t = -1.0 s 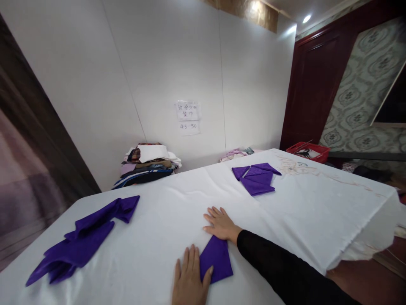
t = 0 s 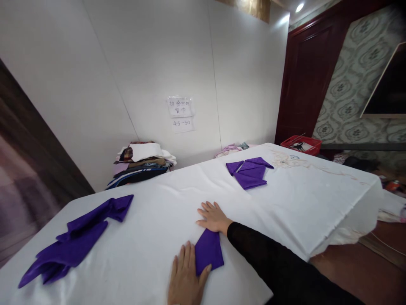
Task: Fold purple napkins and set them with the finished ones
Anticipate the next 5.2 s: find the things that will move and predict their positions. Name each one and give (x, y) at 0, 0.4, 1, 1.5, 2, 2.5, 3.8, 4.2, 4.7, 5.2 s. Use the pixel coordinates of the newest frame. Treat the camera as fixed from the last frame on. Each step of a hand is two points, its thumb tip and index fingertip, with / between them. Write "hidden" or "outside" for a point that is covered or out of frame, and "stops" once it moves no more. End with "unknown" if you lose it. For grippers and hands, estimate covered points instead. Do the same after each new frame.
purple triangular folded napkin: (207, 252) (207, 252) (207, 252) (207, 252) (207, 252) (207, 252) (213, 263) (206, 261) stops
left hand: (207, 266)/(193, 246) (209, 257)/(194, 239) (202, 275)/(191, 253) (221, 254)/(210, 234) (221, 255)/(210, 236) (218, 258)/(207, 239) (216, 249)/(207, 248) (208, 251)/(200, 248) (178, 276)/(177, 266) (190, 275)/(187, 262)

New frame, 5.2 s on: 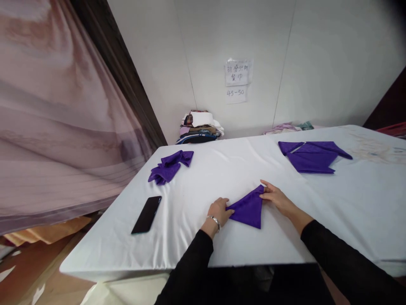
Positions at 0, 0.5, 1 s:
purple triangular folded napkin: (249, 209) (241, 182) (240, 200)
left hand: (233, 212)/(231, 204) (220, 195)/(225, 193) (226, 198)/(226, 196)
right hand: (260, 195)/(258, 181) (264, 187)/(262, 188) (271, 209)/(261, 206)

